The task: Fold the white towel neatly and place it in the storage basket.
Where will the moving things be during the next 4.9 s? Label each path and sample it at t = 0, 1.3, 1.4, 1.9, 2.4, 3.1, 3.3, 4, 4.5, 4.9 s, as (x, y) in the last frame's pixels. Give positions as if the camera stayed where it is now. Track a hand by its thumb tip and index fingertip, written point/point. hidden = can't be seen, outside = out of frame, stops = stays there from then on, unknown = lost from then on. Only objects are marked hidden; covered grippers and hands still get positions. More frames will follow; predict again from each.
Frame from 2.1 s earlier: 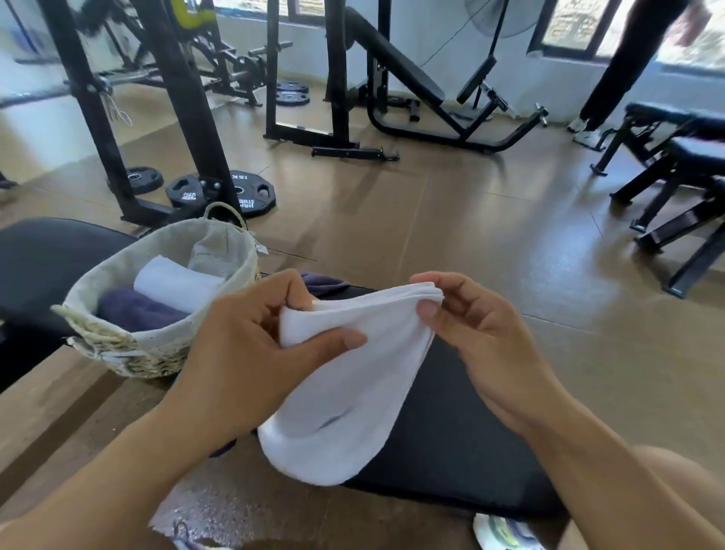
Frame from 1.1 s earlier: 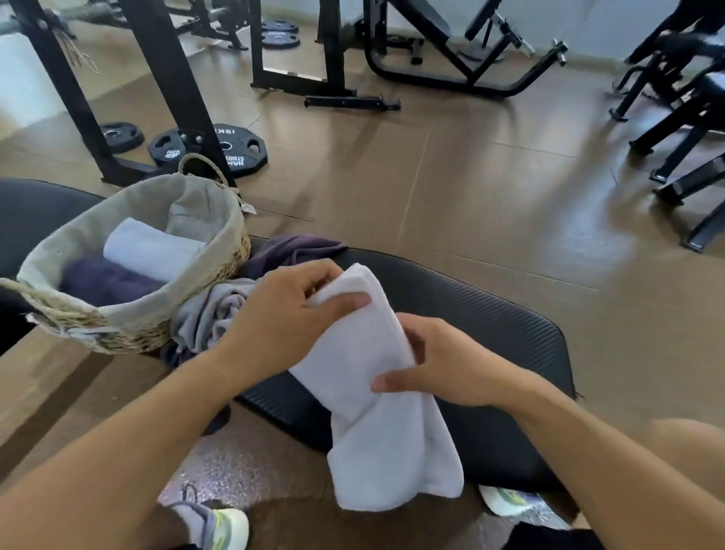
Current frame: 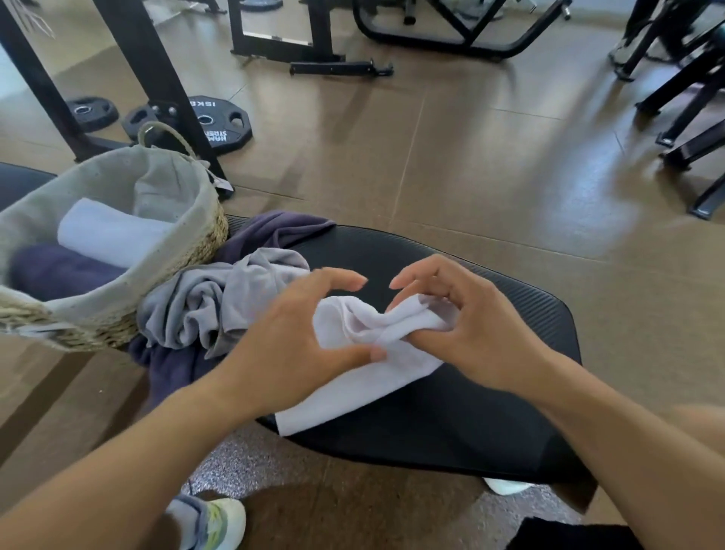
white towel: (362, 365) (377, 346) (376, 346) (375, 342) (371, 356) (375, 349) (375, 348) (411, 336) (397, 360) (400, 364)
left hand: (385, 356)/(369, 287) (379, 292)/(370, 302) (376, 287)/(369, 294) (360, 275)/(360, 284) (361, 299)/(364, 298) (362, 281)/(360, 294) (362, 281)/(361, 293) (384, 367)/(361, 301) (363, 334)/(348, 304) (350, 326)/(346, 319)
right hand: (406, 331)/(395, 289) (459, 338)/(451, 293) (459, 347)/(447, 305) (455, 304)/(453, 299) (451, 333)/(443, 330) (462, 289)/(455, 296) (454, 301)/(456, 309) (480, 273)/(490, 295) (430, 310)/(424, 280) (454, 311)/(466, 306)

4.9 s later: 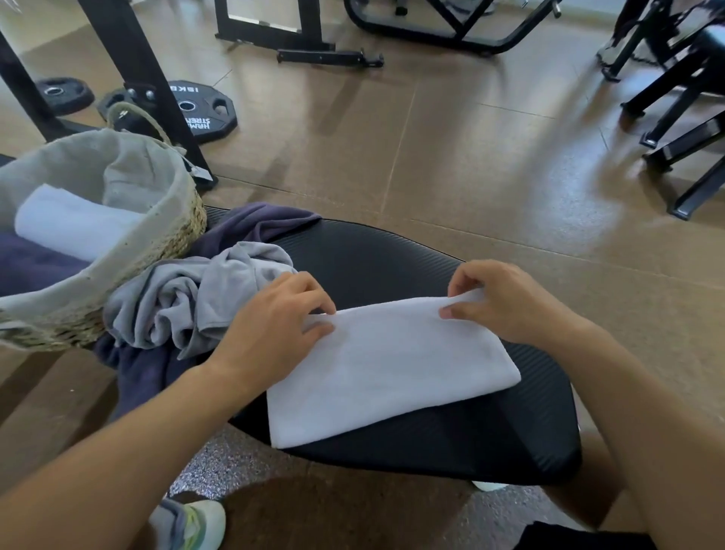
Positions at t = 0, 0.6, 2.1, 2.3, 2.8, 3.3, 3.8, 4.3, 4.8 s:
white towel: (385, 365) (389, 360) (412, 380) (422, 355) (427, 355) (419, 361) (425, 358) (431, 352) (447, 344)
left hand: (334, 326)/(330, 318) (315, 324)/(313, 334) (298, 351)/(284, 334) (312, 317)/(312, 306) (417, 375)/(401, 302) (357, 314)/(356, 303) (386, 322)/(394, 295) (426, 372)/(427, 302) (450, 381)/(447, 314)
right hand: (442, 310)/(454, 305) (456, 297)/(462, 300) (501, 317)/(493, 316) (496, 302)/(487, 297) (505, 310)/(507, 307) (443, 314)/(449, 308) (463, 307)/(453, 298) (475, 318)/(511, 332) (481, 263)/(488, 279)

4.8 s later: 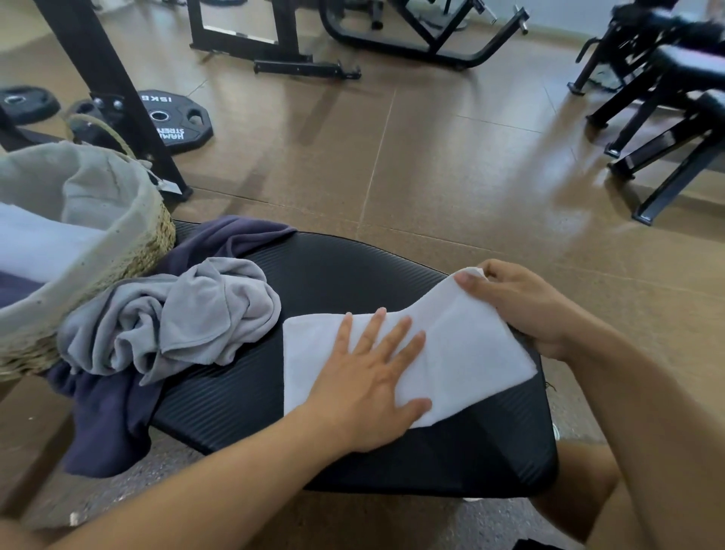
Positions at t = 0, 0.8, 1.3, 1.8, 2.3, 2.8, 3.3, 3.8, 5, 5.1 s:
white towel: (425, 357) (345, 387) (331, 385) (331, 369) (335, 372) (336, 372) (339, 368) (342, 366) (345, 351) (339, 350)
left hand: (428, 395)/(424, 326) (275, 364)/(287, 338) (292, 346)/(286, 315) (290, 314)/(292, 295) (316, 335)/(327, 302) (315, 357)/(316, 306) (342, 383)/(321, 317) (346, 388)/(320, 318) (292, 349)/(297, 331) (280, 345)/(291, 331)
right hand: (455, 275)/(463, 291) (300, 310)/(323, 313) (312, 322)/(304, 315) (292, 414)/(321, 306) (291, 431)/(330, 301) (295, 429)/(336, 308) (350, 352)/(361, 297) (344, 356)/(360, 301) (374, 339)/(372, 311) (375, 331)/(367, 314)

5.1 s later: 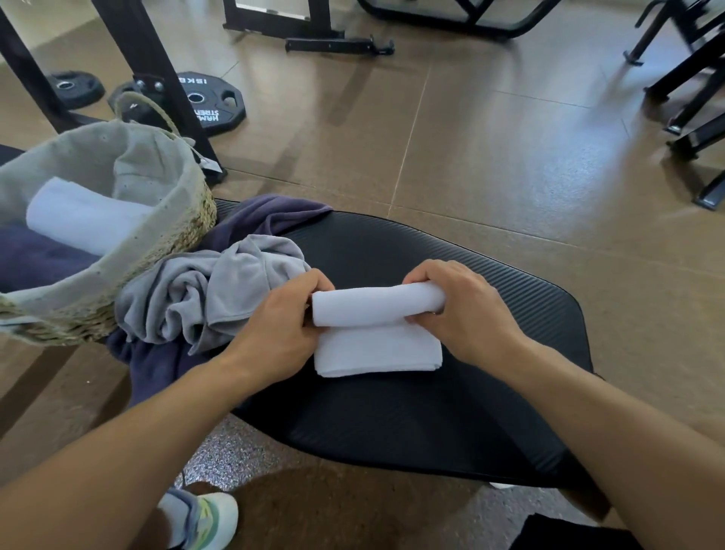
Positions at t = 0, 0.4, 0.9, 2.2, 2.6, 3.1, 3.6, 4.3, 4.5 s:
white towel: (377, 329) (377, 348) (381, 365) (362, 350) (343, 336) (170, 254) (93, 147) (129, 178) (117, 176)
left hand: (318, 322)/(330, 308) (301, 347)/(329, 332) (363, 384)/(351, 341) (334, 284)/(337, 295) (307, 263)/(320, 279) (89, 160)/(124, 188) (35, 225)/outside (45, 241)/(9, 212) (47, 244)/(9, 213)
right hand: (414, 312)/(407, 294) (416, 372)/(410, 345) (402, 391)/(401, 334) (366, 331)/(343, 290) (355, 312)/(332, 281) (158, 222)/(146, 200) (78, 113)/(105, 130) (136, 168)/(137, 172) (115, 160)/(126, 174)

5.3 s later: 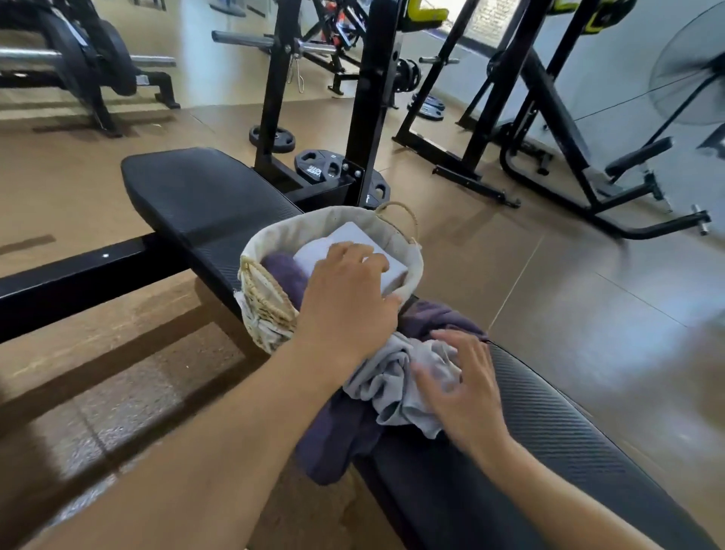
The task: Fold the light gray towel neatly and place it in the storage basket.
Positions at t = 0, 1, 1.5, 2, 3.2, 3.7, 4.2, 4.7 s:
light gray towel: (406, 380) (549, 453) (562, 489) (543, 503) (558, 469) (557, 488) (534, 458) (520, 451)
left hand: (400, 288)/(388, 261) (415, 403)/(417, 385) (480, 434)/(459, 405) (480, 494)/(469, 460) (482, 373)/(465, 374) (483, 473)/(536, 422) (440, 398)/(483, 372) (479, 500)/(425, 451)
right hand: (416, 365)/(429, 335) outside/(691, 412) outside/(680, 485) (566, 488)/(575, 490) (589, 502)/(618, 529) (536, 518)/(533, 460) (506, 523)/(493, 483) (507, 478)/(519, 481)

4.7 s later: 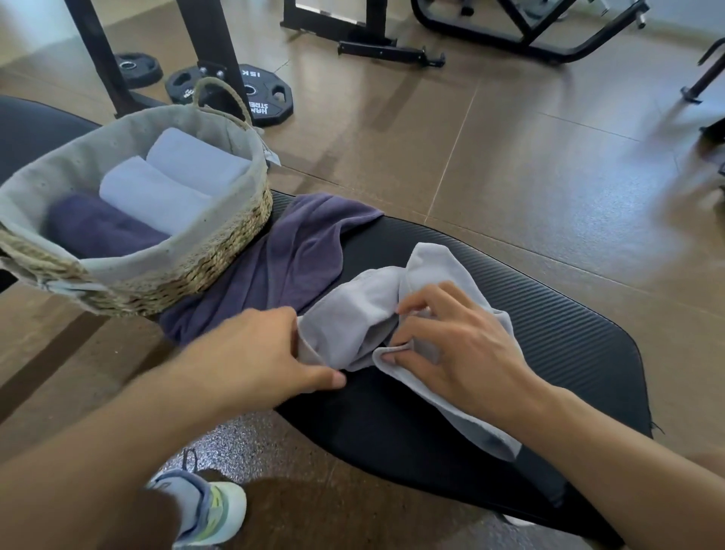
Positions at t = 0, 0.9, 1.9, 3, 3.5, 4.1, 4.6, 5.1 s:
light gray towel: (397, 318) (415, 329) (424, 340) (421, 345) (362, 374) (371, 354) (385, 356) (399, 335)
left hand: (349, 382)/(290, 354) (384, 314)/(389, 301) (383, 316)/(397, 310) (394, 343)/(395, 342) (312, 273)/(315, 280) (293, 251)/(296, 259) (328, 257)/(323, 266) (295, 220)/(301, 226)
right hand: (382, 350)/(400, 348) (402, 323)/(380, 303) (403, 321)/(402, 309) (407, 368)/(415, 346) (409, 446)/(430, 416) (516, 323)/(494, 320) (521, 320)/(525, 319) (573, 286)/(590, 277)

